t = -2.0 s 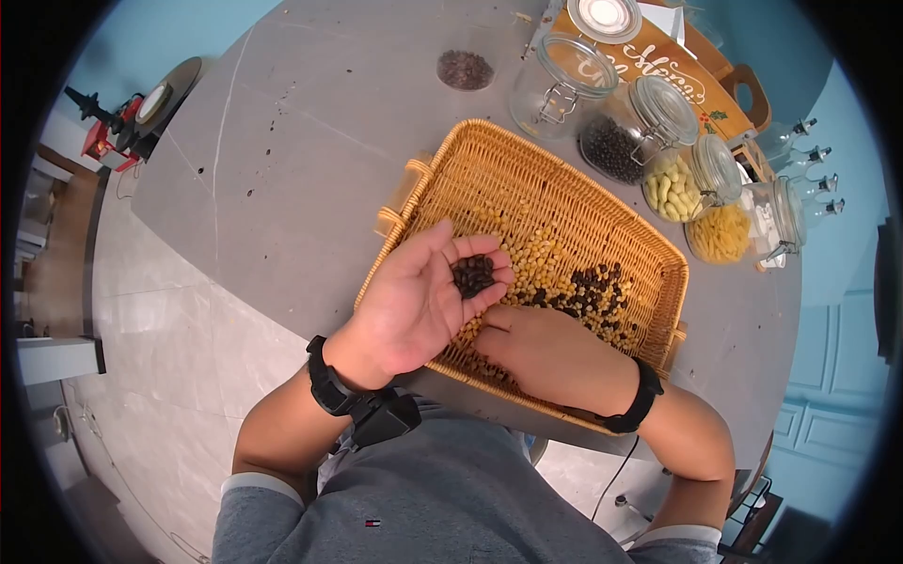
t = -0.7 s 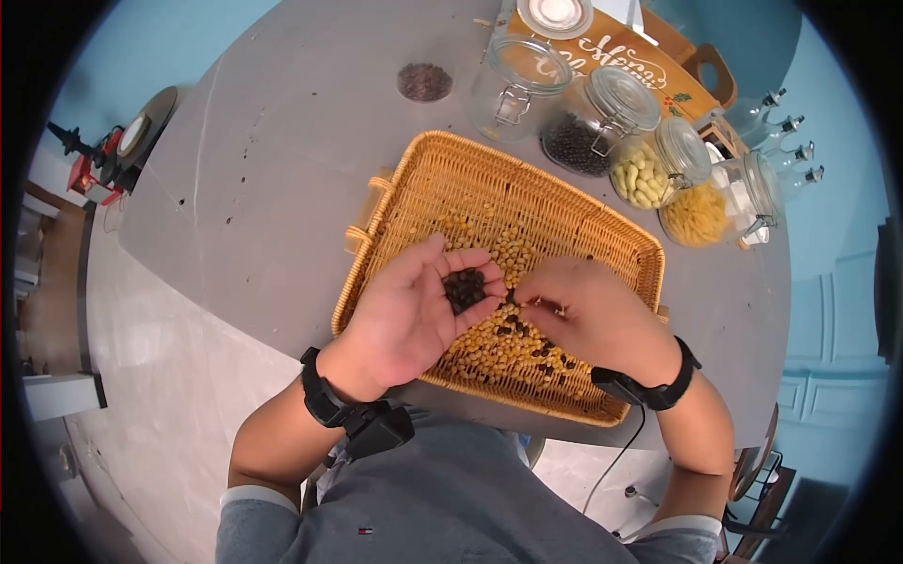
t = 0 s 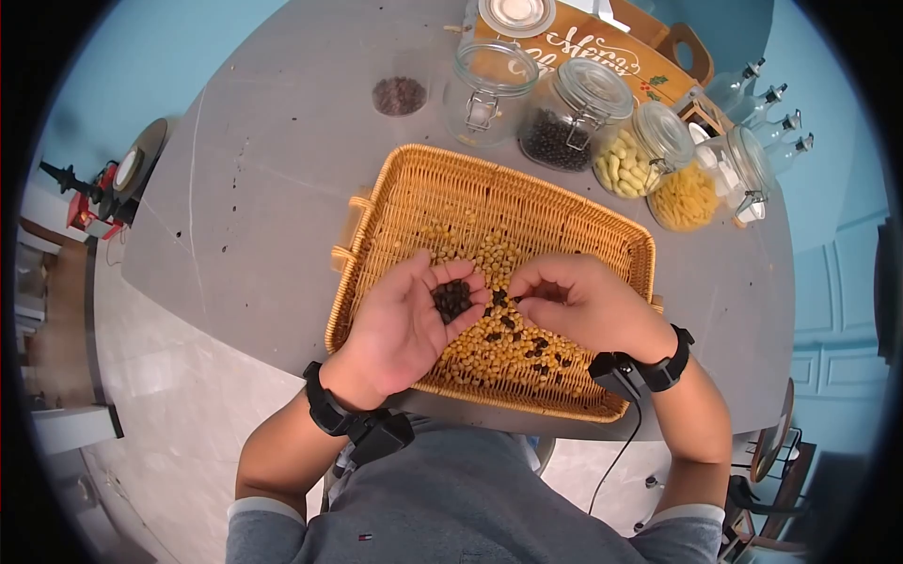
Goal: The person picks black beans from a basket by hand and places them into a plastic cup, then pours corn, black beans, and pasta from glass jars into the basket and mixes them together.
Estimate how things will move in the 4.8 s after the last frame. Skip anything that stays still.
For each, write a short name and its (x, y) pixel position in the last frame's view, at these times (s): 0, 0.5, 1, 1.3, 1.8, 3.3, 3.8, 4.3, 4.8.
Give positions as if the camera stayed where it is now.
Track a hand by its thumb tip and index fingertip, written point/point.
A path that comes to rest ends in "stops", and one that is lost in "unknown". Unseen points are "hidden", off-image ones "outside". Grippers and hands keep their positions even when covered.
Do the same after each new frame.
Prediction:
left hand: (417, 247)/(470, 268) (426, 252)/(487, 277) (416, 252)/(469, 272) stops
right hand: (525, 307)/(518, 293) (495, 298)/(477, 287) (523, 332)/(513, 322) (523, 329)/(516, 320) (511, 300)/(500, 283) (521, 300)/(507, 290) (519, 308)/(511, 301) (523, 310)/(518, 305) (493, 306)/(492, 298)

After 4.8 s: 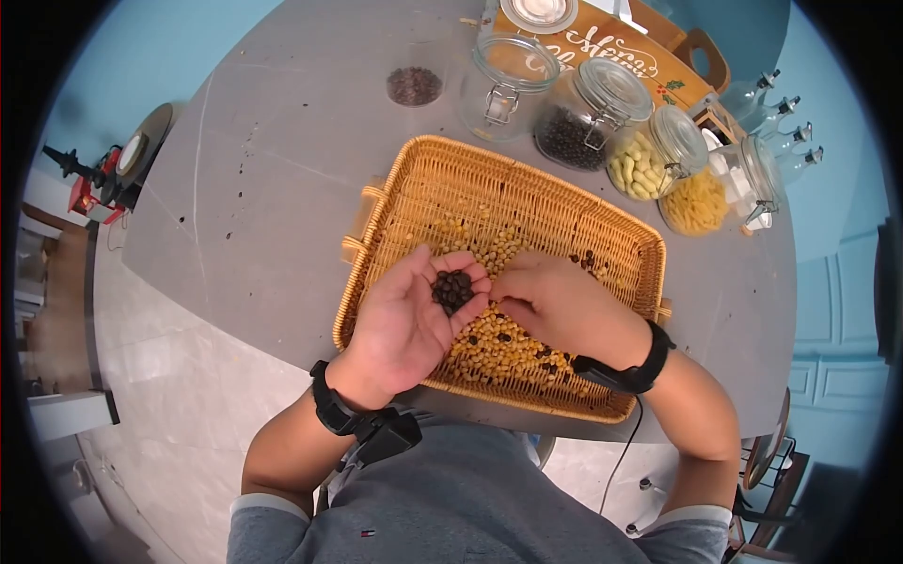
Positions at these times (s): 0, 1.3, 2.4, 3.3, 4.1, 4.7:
right hand: (506, 304)/(505, 295) (518, 306)/(513, 297) (521, 306)/(513, 296) (506, 339)/(492, 328) (487, 337)/(472, 319) (501, 335)/(495, 322)

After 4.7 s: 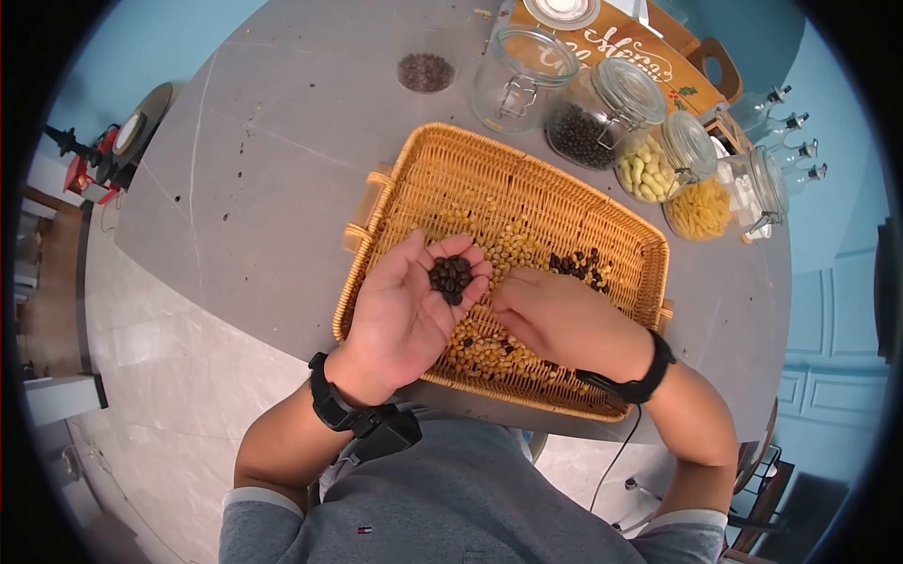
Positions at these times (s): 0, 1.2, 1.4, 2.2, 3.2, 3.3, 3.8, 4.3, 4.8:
handful of black beans: (450, 278) (441, 272) (438, 269) (542, 325) outside (421, 11) hidden hidden hidden
left hand: (412, 231)/(464, 242) (409, 233)/(454, 237) (404, 231)/(449, 234) (556, 310)/(613, 259) (373, 223)/(422, 240) (371, 219)/(420, 237) (384, 185)/(435, 199) (496, 151)/(537, 177) (532, 185)/(554, 213)
right hand: (506, 330)/(501, 317) (484, 354)/(484, 348) (486, 348)/(481, 336) (567, 257)/(539, 249) outside outside outside (553, 287)/(547, 281) (590, 257)/(585, 237)

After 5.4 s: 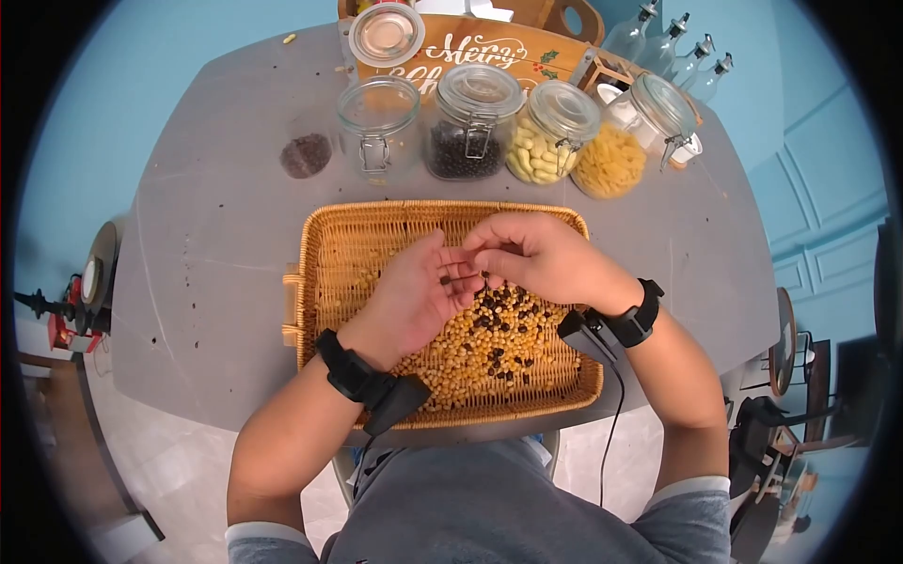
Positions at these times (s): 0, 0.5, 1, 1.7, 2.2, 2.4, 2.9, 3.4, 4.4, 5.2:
handful of black beans: (446, 279) (449, 279) (454, 278) (433, 260) (435, 264) (447, 272) (435, 262) stops
left hand: (439, 232)/(469, 253) (436, 232)/(466, 255) (441, 233)/(482, 252) (418, 217)/(453, 236) (425, 220)/(458, 241) (435, 224)/(477, 251) (416, 216)/(455, 237) stops
right hand: (487, 265)/(480, 257) (501, 270)/(493, 260) (477, 266)/(458, 264) (490, 294)/(472, 285) (491, 275)/(485, 269) (474, 269)/(467, 267) (492, 279)/(479, 268) (492, 293)/(484, 285) (487, 289)/(478, 279) (481, 297)/(479, 289)

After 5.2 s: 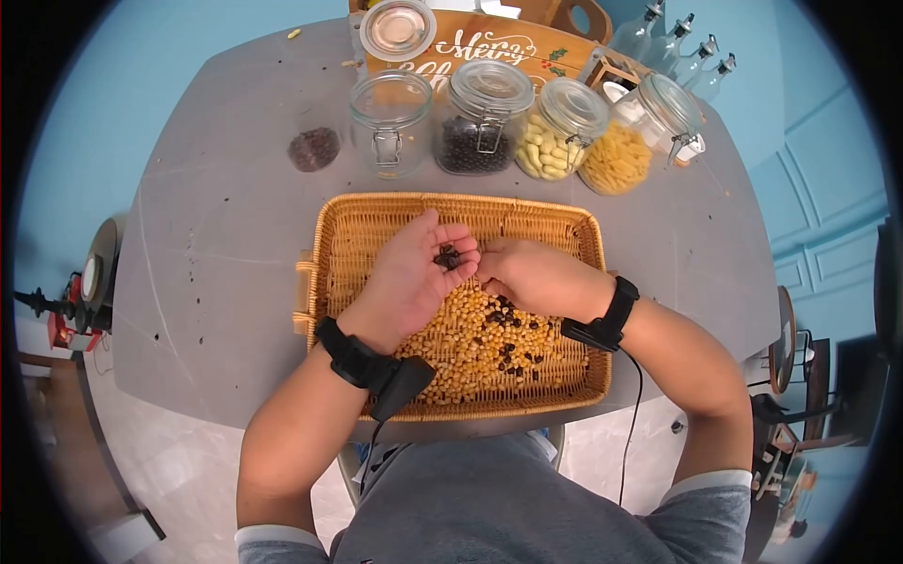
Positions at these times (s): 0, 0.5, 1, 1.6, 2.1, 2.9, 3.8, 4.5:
handful of black beans: (447, 258) (453, 264) (456, 267) (461, 272) (461, 273) (467, 276) (467, 275) (475, 282)
left hand: (430, 212)/(463, 232) (439, 217)/(473, 240) (443, 220)/(475, 242) (450, 222)/(483, 248) (449, 224)/(483, 250) (458, 226)/(493, 254) (456, 225)/(489, 254) (466, 229)/(500, 262)
right hand: (492, 291)/(491, 283) (506, 261)/(500, 250) (515, 306)/(507, 298) (534, 275)/(507, 270) (530, 270)/(513, 262) (507, 266)/(491, 260) (542, 289)/(529, 279) (525, 278)/(517, 264)

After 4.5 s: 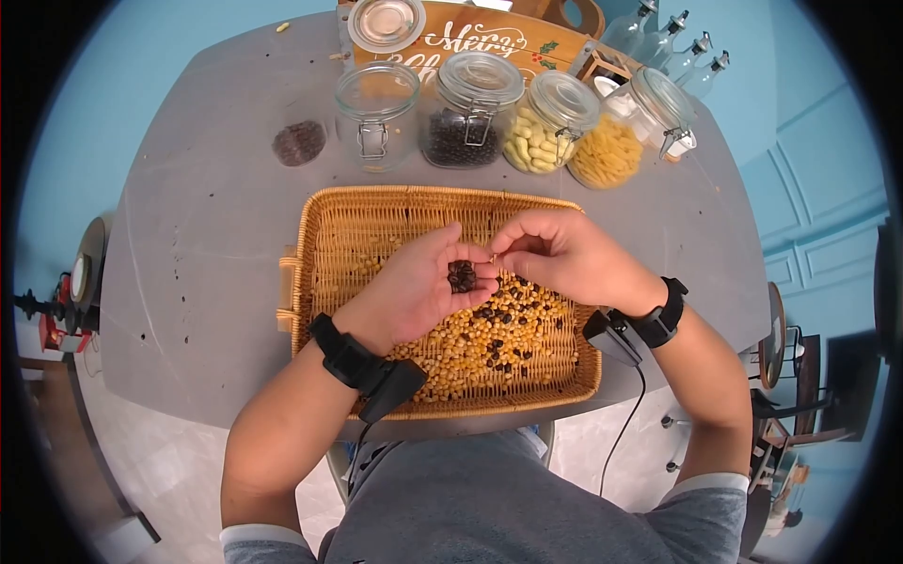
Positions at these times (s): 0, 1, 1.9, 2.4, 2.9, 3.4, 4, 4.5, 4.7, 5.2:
right hand: (513, 272)/(504, 258) (519, 276)/(510, 269) (532, 282)/(528, 278) (524, 249)/(510, 238) (527, 265)/(515, 259) (527, 259)/(519, 249) (523, 264)/(518, 255) (540, 258)/(535, 255) (526, 261)/(520, 255) (529, 268)/(523, 264)

